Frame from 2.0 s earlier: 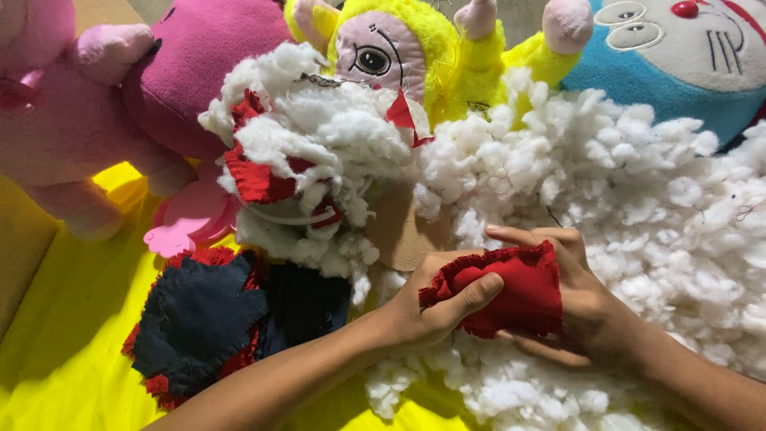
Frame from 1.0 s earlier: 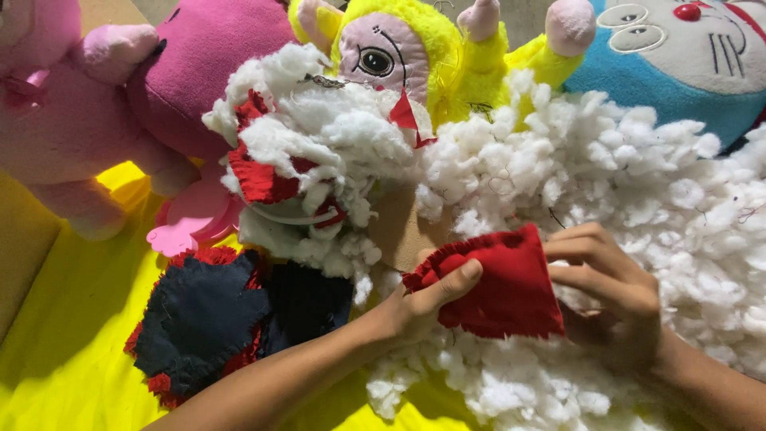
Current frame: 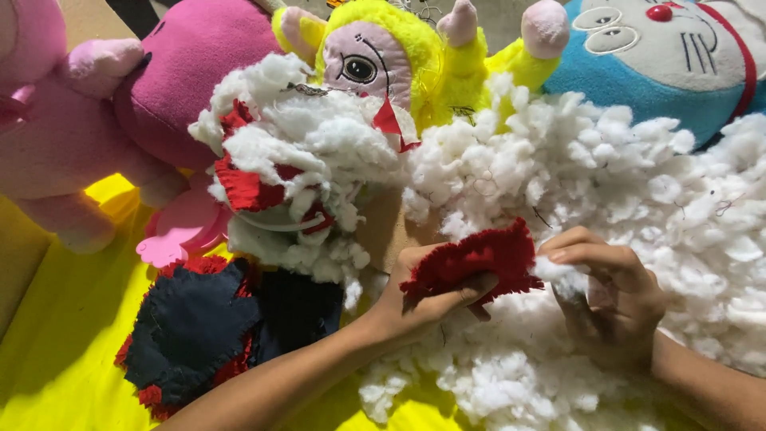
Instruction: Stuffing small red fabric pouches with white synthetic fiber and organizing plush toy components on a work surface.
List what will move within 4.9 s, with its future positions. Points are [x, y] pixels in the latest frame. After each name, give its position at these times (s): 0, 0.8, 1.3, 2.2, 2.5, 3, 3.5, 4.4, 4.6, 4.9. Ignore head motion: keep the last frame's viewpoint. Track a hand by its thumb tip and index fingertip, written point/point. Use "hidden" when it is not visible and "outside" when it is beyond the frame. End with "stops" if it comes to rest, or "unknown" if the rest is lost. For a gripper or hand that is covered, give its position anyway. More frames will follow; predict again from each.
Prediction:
small red fabric pouch: [476, 263] [484, 285] [468, 273] [468, 302] [466, 274] [463, 269] [468, 271] stops
white fiber tuft: [558, 273] [529, 274] [512, 275] hidden hidden hidden hidden hidden hidden hidden
white fiber tuft: hidden hidden hidden hidden hidden hidden [551, 274] [531, 292] hidden hidden
left hand: [483, 290]/[494, 273] [495, 317]/[514, 279] [479, 298]/[494, 272] [486, 329]/[517, 268] [473, 296]/[495, 243] [450, 263]/[482, 256] [470, 276]/[490, 267] [477, 288]/[492, 262] [476, 288]/[489, 267] [477, 282]/[492, 252]
right hand: [548, 288]/[563, 259] [532, 284]/[520, 278] [505, 308]/[502, 272] [511, 312]/[485, 285] [513, 320]/[524, 314] [534, 274]/[530, 252] [533, 287]/[561, 248] [499, 309]/[487, 283] [506, 297]/[491, 271] [508, 280]/[506, 263]

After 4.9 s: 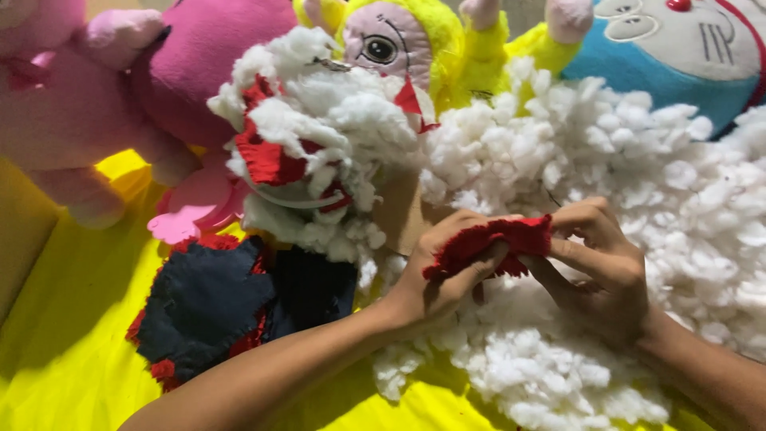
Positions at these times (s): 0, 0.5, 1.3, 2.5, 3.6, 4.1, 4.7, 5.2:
small red fabric pouch: [491, 244] [488, 243] [487, 249] [510, 254] [497, 256] [429, 216] [453, 214] [481, 238]
left hand: [499, 258]/[515, 229] [496, 248]/[515, 227] [499, 266]/[523, 234] [500, 257]/[507, 250] [496, 252]/[505, 236] [377, 235]/[399, 209] [423, 221]/[457, 206] [476, 243]/[489, 219]
right hand: [525, 260]/[525, 242] [527, 274]/[553, 204] [520, 288]/[546, 199] [532, 293]/[584, 215] [532, 318]/[563, 217] [504, 300]/[478, 262] [539, 284]/[527, 245] [593, 269]/[616, 233]

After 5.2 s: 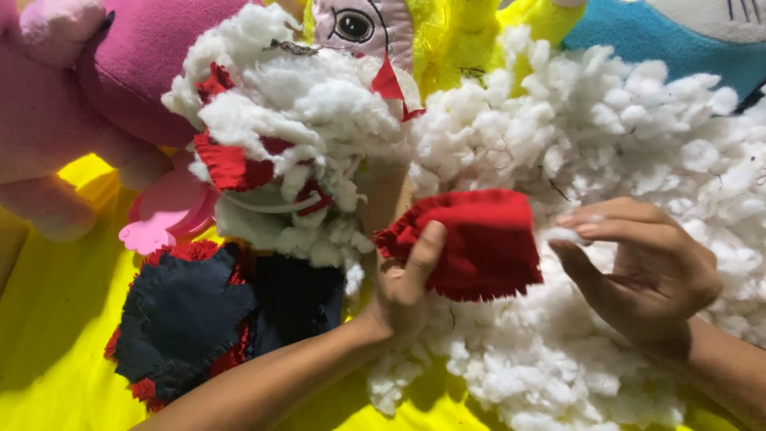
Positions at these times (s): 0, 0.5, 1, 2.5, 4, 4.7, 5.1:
small red fabric pouch: [467, 244] [488, 260] [480, 249] [505, 284] [500, 279] [497, 273] [496, 272]
white fiber tuft: [565, 236] [576, 274] [564, 260] hidden hidden hidden hidden
left hand: [461, 251]/[475, 222] [485, 280]/[491, 253] [486, 262]/[492, 235] [517, 298]/[512, 290] [495, 273]/[517, 262] [488, 266]/[476, 288] [489, 269]/[486, 284]
right hand: [593, 268]/[617, 229] [561, 289]/[624, 256] [561, 281]/[644, 246] [538, 292]/[599, 229] [551, 297]/[599, 251] [582, 321]/[511, 273] [576, 322]/[511, 267]

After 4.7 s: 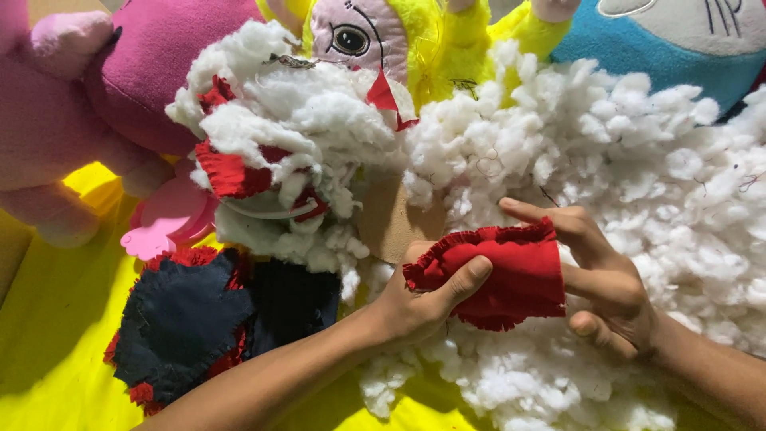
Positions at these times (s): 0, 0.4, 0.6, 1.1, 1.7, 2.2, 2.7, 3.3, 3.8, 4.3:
small red fabric pouch: [493, 275] [492, 274] [491, 277] [497, 267] [505, 245] [511, 269] [491, 262] [440, 245] [437, 244] [479, 263]
left hand: [484, 268]/[473, 290] [485, 271]/[483, 286] [492, 281]/[503, 275] [490, 286]/[492, 247] [492, 267]/[503, 224] [478, 269]/[486, 254] [488, 267]/[489, 259] [410, 214]/[442, 208] [397, 233]/[418, 221] [482, 280]/[465, 241]
right hand: [575, 321]/[507, 276] [569, 322]/[507, 269] [560, 333]/[482, 269] [514, 295]/[506, 271] [527, 282]/[521, 247] [527, 298]/[543, 263] [532, 293]/[509, 265] [516, 254]/[514, 213] [505, 275]/[502, 256] [553, 270]/[566, 264]

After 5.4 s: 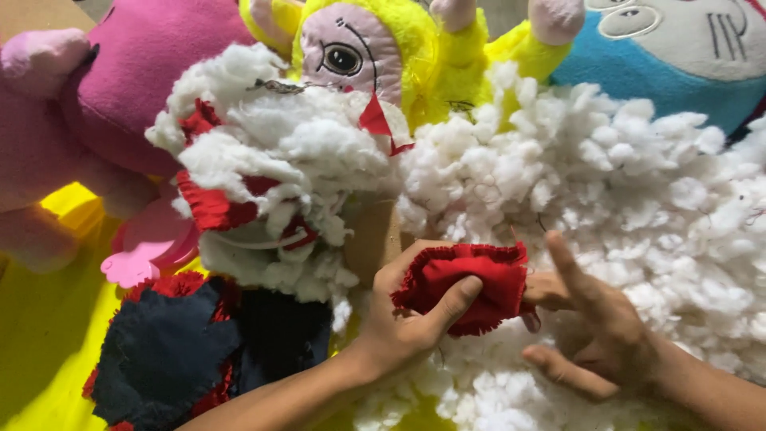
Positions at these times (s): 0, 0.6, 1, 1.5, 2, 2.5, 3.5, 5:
small red fabric pouch: [464, 285] [432, 262] [441, 273] [446, 276] [453, 281] [464, 299] [466, 287] [460, 292]
left hand: [474, 289]/[470, 258] [428, 255]/[419, 238] [443, 266]/[436, 245] [449, 272]/[443, 255] [450, 277]/[450, 259] [455, 302]/[460, 269] [457, 287]/[467, 255] [472, 285]/[479, 242]
right hand: [528, 348]/[558, 239] [537, 247]/[531, 222] [563, 244]/[605, 206] [527, 247]/[530, 229] [549, 274]/[545, 250] [554, 300]/[580, 266] [542, 289]/[567, 280] [527, 322]/[539, 229]

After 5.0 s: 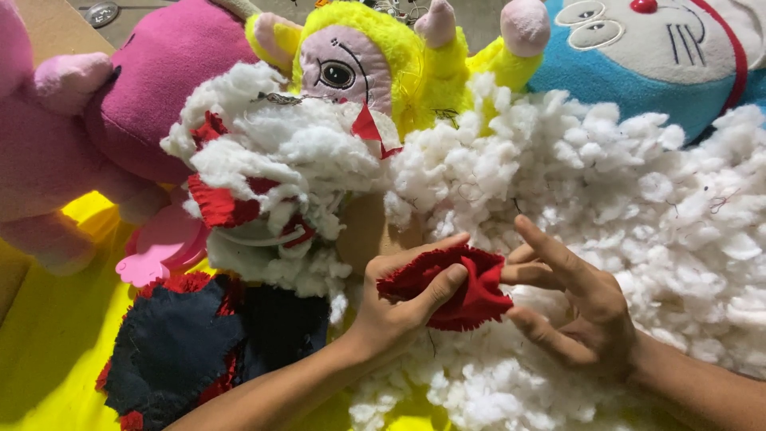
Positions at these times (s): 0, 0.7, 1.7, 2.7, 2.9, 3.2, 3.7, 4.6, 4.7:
small red fabric pouch: [450, 286] [466, 275] [468, 279] [470, 283] [471, 283] [464, 277] [467, 284] [488, 294] [489, 295]
left hand: [460, 278]/[467, 239] [466, 288]/[471, 246] [470, 294]/[478, 253] [476, 314]/[474, 262] [474, 313]/[474, 264] [472, 300]/[466, 260] [474, 303]/[473, 259] [468, 311]/[472, 282] [467, 305]/[444, 278]
right hand: [515, 314]/[523, 224] [522, 317]/[576, 253] [509, 314]/[558, 235] [498, 324]/[531, 237] [509, 316]/[561, 222] [508, 315]/[556, 241] [501, 325]/[535, 241] [499, 308]/[500, 274] [503, 306]/[507, 276]

